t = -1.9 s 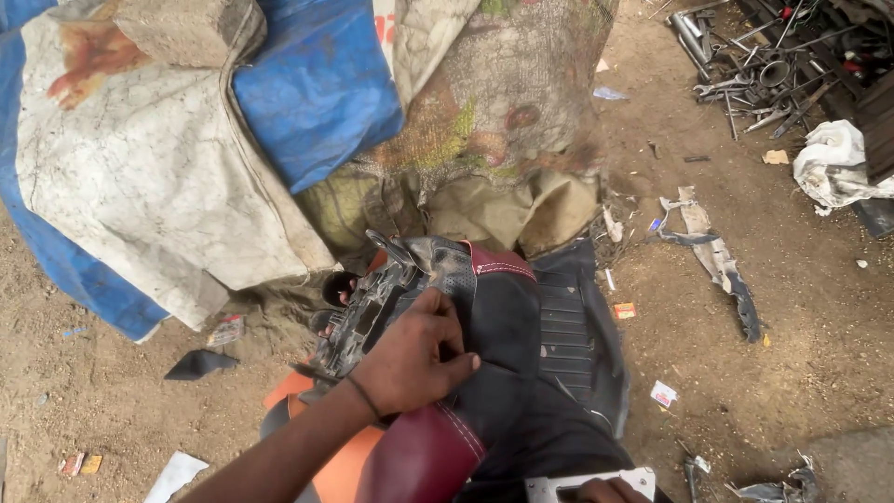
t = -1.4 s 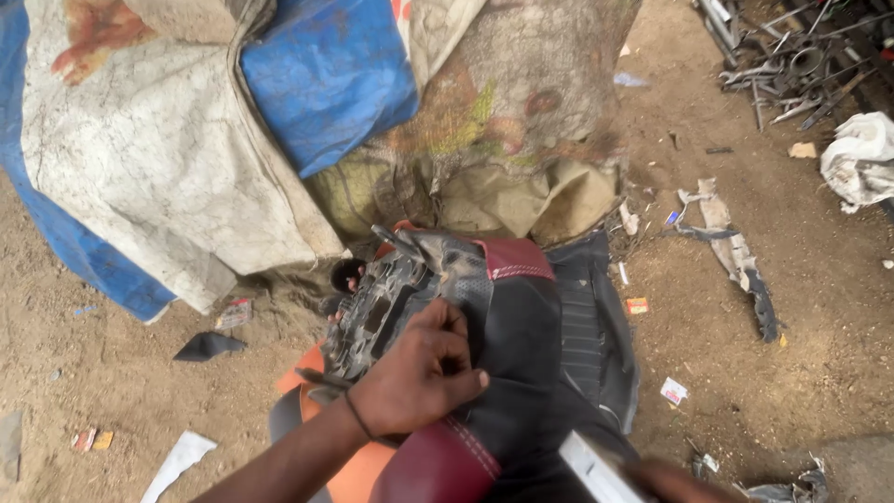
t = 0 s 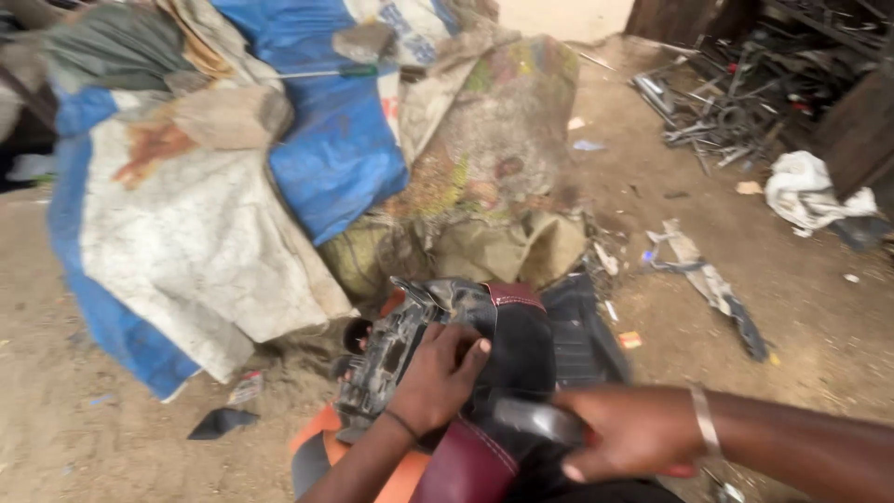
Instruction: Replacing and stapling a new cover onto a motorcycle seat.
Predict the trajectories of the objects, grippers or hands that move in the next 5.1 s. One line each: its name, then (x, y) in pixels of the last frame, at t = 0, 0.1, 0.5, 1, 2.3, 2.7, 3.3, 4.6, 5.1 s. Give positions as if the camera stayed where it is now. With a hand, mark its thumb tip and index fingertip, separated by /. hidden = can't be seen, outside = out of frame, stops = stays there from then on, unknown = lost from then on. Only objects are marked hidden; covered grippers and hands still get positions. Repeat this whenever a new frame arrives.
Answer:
motorcycle seat with black and maroon cover: (440, 391) (440, 392) (453, 399) (438, 401) (431, 381) (416, 365) (425, 382) (465, 380) (454, 392)
silver staple gun: (548, 422) (591, 458) (612, 483) hidden outside stops
left hand: (481, 343)/(470, 339) (482, 343)/(469, 328) (477, 330)/(454, 351) (478, 344)/(457, 372) (436, 397)/(454, 377) (447, 383)/(461, 360) (458, 358)/(464, 344) (522, 364)/(530, 332) (505, 362)/(508, 339)
right hand: (572, 472)/(558, 430) (629, 502)/(593, 452) outside/(561, 496) (493, 394)/(504, 354) (493, 400)/(501, 358) (488, 383)/(499, 344) (507, 356)/(528, 357) (528, 364)/(532, 329) (526, 358)/(518, 344)

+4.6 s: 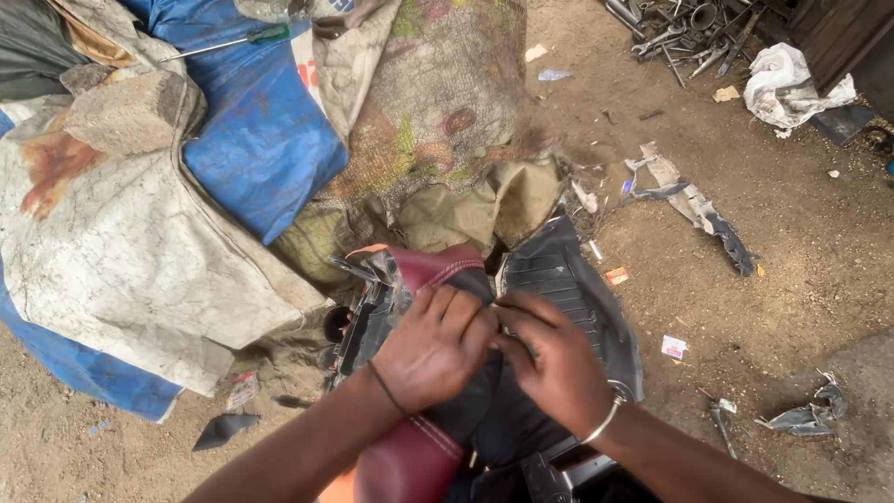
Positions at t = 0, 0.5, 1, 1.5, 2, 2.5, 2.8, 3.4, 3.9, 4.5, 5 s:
motorcycle seat with black and maroon cover: (426, 377) (416, 391) (417, 403) (407, 417) (399, 430) (390, 415) (385, 403) (363, 375) (383, 371) (395, 344) (382, 337)
silver staple gun: (570, 471) (570, 471) (570, 471) (570, 471) (570, 471) (570, 471) (583, 461) (478, 353) (463, 344) (492, 298) (534, 346)
left hand: (486, 350)/(491, 314) (467, 352)/(467, 327) (448, 381)/(456, 357) (438, 417)/(435, 411) (406, 412)/(417, 403) (394, 405)/(417, 380) (388, 397)/(420, 369) (392, 380)/(416, 357) (411, 364)/(428, 345) (458, 282)/(448, 279) (444, 326)/(416, 290)
right hand: (494, 347)/(494, 310) (492, 341)/(480, 329) (487, 373)/(479, 359) (477, 393)/(472, 382) (455, 417)/(450, 393) (550, 489)/(542, 457) (602, 494)/(589, 464) (525, 387)/(528, 375) (488, 374)/(518, 354) (522, 328)/(538, 322) (562, 397)/(551, 356)

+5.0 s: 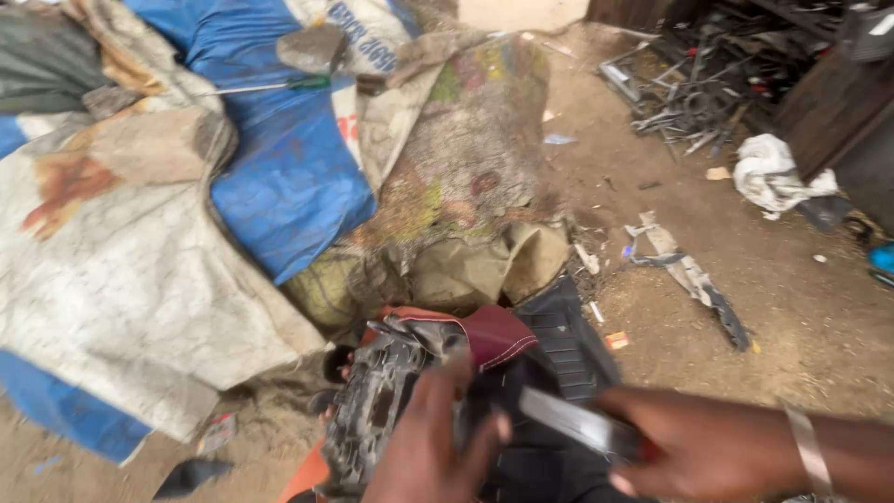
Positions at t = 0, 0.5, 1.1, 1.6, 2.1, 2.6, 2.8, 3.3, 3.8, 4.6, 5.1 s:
motorcycle seat with black and maroon cover: (426, 405) (379, 473) (377, 437) (364, 388) (294, 233) (301, 325) (298, 300) (314, 293) (331, 276) (317, 246) (344, 289)
left hand: (493, 399)/(462, 357) outside/(403, 487) outside (241, 422)/(211, 407) unknown
right hand: (610, 482)/(590, 432) outside/(579, 470) (502, 362)/(463, 331) (406, 330)/(395, 310) (331, 214)/(313, 201) outside/(299, 29) (438, 227)/(406, 220) (429, 172)/(401, 149) (418, 164)/(397, 162) (411, 148)/(395, 166) (445, 197)/(421, 179)

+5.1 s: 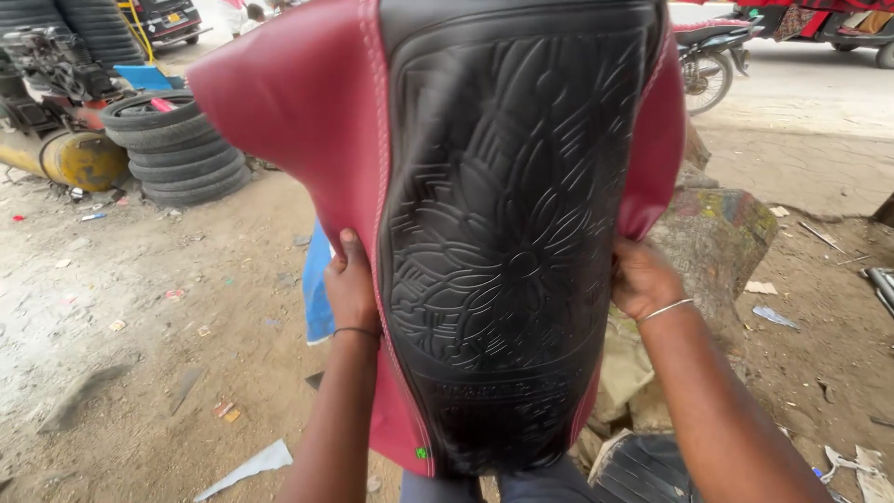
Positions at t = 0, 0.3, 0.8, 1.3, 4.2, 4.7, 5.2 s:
motorcycle seat with black and maroon cover: (503, 251) (503, 253) (493, 235) (517, 261) (486, 388) (477, 421) (468, 451)
left hand: (346, 230)/(375, 247) (358, 230)/(386, 225) (366, 200)/(372, 207) (386, 211)/(399, 232) unknown
right hand: (598, 234)/(588, 220) (596, 223)/(585, 219) (595, 210)/(583, 201) (601, 217)/(588, 221) (594, 402)/(596, 385) unknown

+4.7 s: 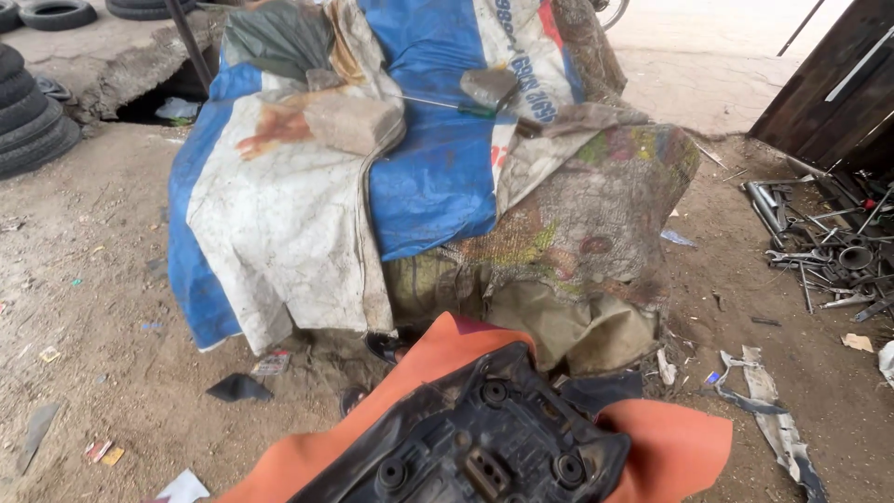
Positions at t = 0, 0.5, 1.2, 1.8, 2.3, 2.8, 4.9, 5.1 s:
motorcycle seat with black and maroon cover: (457, 478) outside (460, 496) outside outside outside outside outside

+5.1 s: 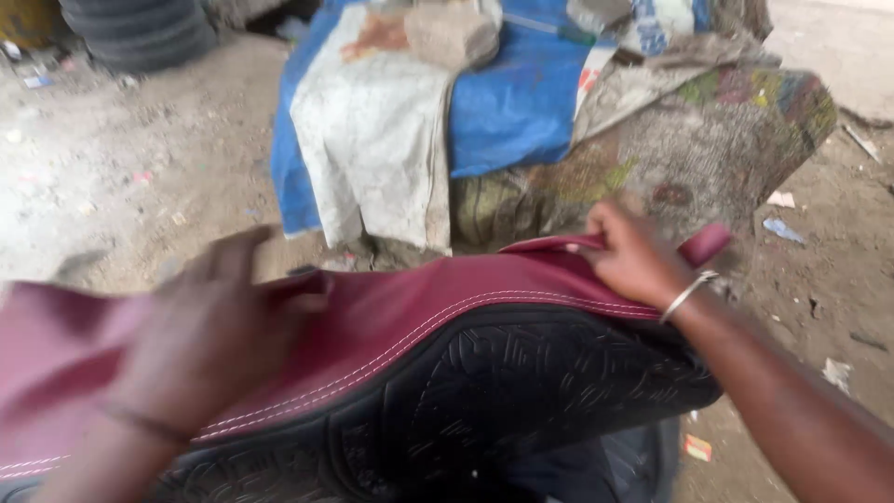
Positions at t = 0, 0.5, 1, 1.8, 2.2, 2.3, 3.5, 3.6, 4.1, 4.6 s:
motorcycle seat with black and maroon cover: (405, 384) (388, 338) (370, 338) (375, 322) (385, 314) (416, 295) (453, 364) (452, 353) (452, 401) (445, 372)
left hand: (318, 312)/(275, 307) (474, 212)/(445, 233) (457, 238)/(431, 237) (321, 238)/(332, 257) (315, 230)/(282, 203) (336, 216)/(277, 158) unknown
right hand: (576, 250)/(600, 240) (369, 405)/(388, 326) (366, 359)/(421, 288) (491, 344)/(466, 338) (459, 329)/(440, 318) (480, 299)/(463, 285) (357, 340)/(390, 318) (384, 348)/(402, 317) (498, 419)/(474, 383) (460, 323)/(439, 302)

